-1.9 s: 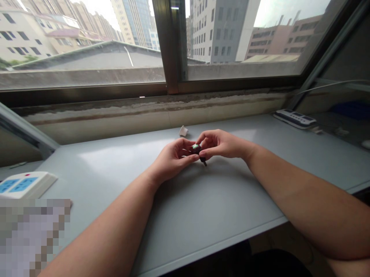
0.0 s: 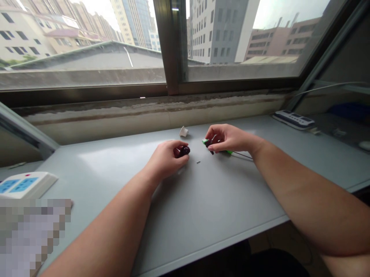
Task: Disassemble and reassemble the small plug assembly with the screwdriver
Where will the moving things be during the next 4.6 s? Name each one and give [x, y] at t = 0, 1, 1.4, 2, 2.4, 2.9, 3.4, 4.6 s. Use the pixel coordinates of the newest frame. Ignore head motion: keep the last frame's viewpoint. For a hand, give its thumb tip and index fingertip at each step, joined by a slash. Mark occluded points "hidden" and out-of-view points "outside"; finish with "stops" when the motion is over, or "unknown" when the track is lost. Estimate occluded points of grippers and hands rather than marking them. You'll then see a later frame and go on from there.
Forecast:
dark plug casing half (cover): [184, 151] [176, 150] [174, 145] [183, 148] [179, 145] [177, 145] [183, 140] [187, 137]
dark plug casing half (base): [210, 144] [207, 141] [204, 144] [199, 146] [201, 142] [200, 150] stops
small green plug insert: [205, 141] [202, 142] [200, 144] [195, 145] [190, 140] [191, 151] stops
left hand: [189, 157]/[189, 149] [181, 147]/[181, 144] [181, 147]/[180, 142] [198, 153]/[197, 144] [191, 144]/[190, 141] [181, 149]/[187, 138] [184, 147]/[186, 135] [193, 143]/[189, 134]
right hand: [208, 150]/[208, 142] [206, 151]/[201, 142] [205, 150]/[198, 144] [200, 152]/[198, 142] [200, 143]/[196, 136] [201, 157]/[195, 147] [200, 154]/[201, 144] [191, 154]/[193, 151]

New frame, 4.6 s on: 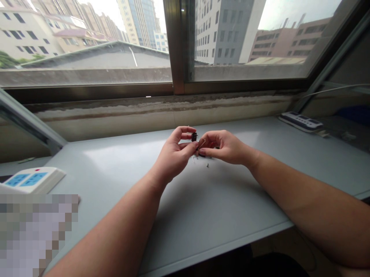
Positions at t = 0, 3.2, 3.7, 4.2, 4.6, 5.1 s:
dark plug casing half (cover): [194, 136] [175, 154] [175, 154] [175, 154] [177, 155] [173, 152]
green and black screwdriver: hidden [242, 155] [243, 154] [233, 146] [238, 149] [235, 147]
right hand: [198, 153]/[199, 151] [212, 143]/[214, 142] [212, 143]/[214, 142] [216, 147]/[211, 140] [219, 142]/[216, 137] [226, 135]/[226, 132]

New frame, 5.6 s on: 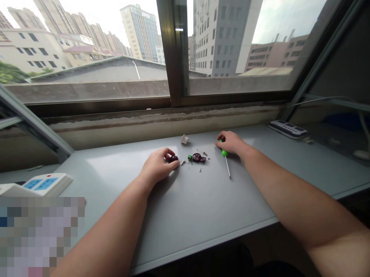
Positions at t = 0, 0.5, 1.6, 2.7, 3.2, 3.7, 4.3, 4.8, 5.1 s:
dark plug casing half (cover): [172, 159] [172, 159] [174, 163] [170, 167] stops
dark plug casing half (base): [198, 158] [198, 158] [200, 145] [174, 151] [174, 150] [175, 151] [177, 153] [183, 155] [187, 156]
green and black screwdriver: [224, 154] [223, 173] stops
left hand: [178, 162]/[175, 158] [178, 162]/[174, 157] [174, 157]/[170, 150] [177, 152]/[177, 145] [174, 151]/[174, 146] [177, 151]/[175, 148] [179, 153]/[177, 149] [183, 159]/[185, 149] [187, 160]/[191, 152]
right hand: [217, 144]/[219, 140] [216, 142]/[217, 138] [202, 149]/[201, 142] [192, 163]/[189, 164] [198, 158]/[193, 158] [200, 157]/[196, 156] [210, 157]/[205, 157] [209, 159]/[206, 160] [206, 155]/[203, 155]

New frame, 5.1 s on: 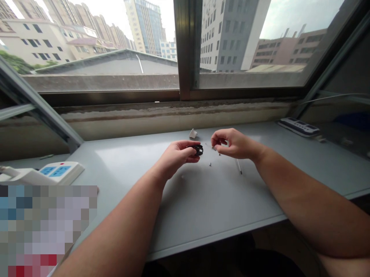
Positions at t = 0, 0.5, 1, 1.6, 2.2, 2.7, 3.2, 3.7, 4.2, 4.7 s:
dark plug casing half (base): [197, 149] [199, 153] [199, 153] [180, 141] [191, 146] [193, 148] stops
small green plug insert: hidden hidden hidden [196, 152] [203, 140] [201, 141] [200, 145] stops
left hand: [198, 152]/[201, 145] [204, 154]/[205, 151] [204, 154]/[205, 149] [185, 138]/[179, 136] [198, 151]/[196, 142] [204, 154]/[201, 144] stops
right hand: [216, 149]/[214, 149] [206, 152]/[204, 151] [205, 154]/[203, 154] [200, 155]/[195, 152] [203, 144]/[202, 140] [203, 144]/[201, 139] [201, 150]/[202, 143] [201, 151]/[198, 144] [201, 151]/[200, 143] [200, 151]/[201, 146]

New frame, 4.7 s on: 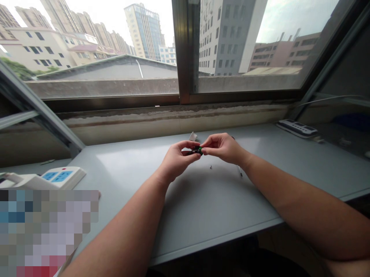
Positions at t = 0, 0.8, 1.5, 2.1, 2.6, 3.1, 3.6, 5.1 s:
dark plug casing half (base): [195, 151] [189, 146] [193, 144] [198, 146] [200, 147] [199, 147] [199, 149] [190, 144]
small green plug insert: [199, 149] [189, 149] hidden hidden hidden hidden hidden hidden
metal plug pin: [193, 160] [193, 160] [193, 160] [193, 160] [193, 160] [193, 160] [193, 160] [201, 149]
metal plug pin: hidden [213, 150] [212, 142] [203, 143] [204, 144] [204, 145] [205, 146] hidden
left hand: [204, 156]/[201, 147] [195, 138]/[189, 138] [192, 140]/[181, 145] [200, 146]/[197, 141] [198, 147]/[196, 144] [197, 148]/[194, 144] [198, 148]/[195, 145] [195, 143]/[184, 143]
right hand: [201, 154]/[202, 149] [212, 140]/[212, 141] [212, 141]/[213, 141] [204, 146]/[201, 142] [207, 147]/[205, 145] [203, 148]/[207, 146] [204, 146]/[207, 146] [201, 151]/[201, 147]

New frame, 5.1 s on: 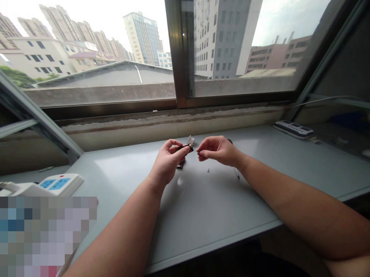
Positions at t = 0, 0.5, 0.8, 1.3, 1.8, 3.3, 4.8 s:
dark plug casing half (cover): [181, 164] [181, 164] [181, 164] hidden hidden [194, 157] [185, 157]
dark plug casing half (base): [187, 148] [187, 150] [187, 150] [186, 151] [187, 150] [194, 159] [185, 159]
left hand: [192, 147]/[181, 148] [194, 147]/[182, 148] [195, 147]/[183, 149] [197, 149]/[184, 150] [197, 150]/[191, 145] [201, 152]/[201, 150] [182, 155]/[184, 152]
right hand: [198, 155]/[199, 151] [197, 154]/[198, 152] [196, 153]/[199, 152] [194, 155]/[203, 149] [196, 157]/[199, 147] [198, 156]/[203, 162] [188, 172]/[185, 164]

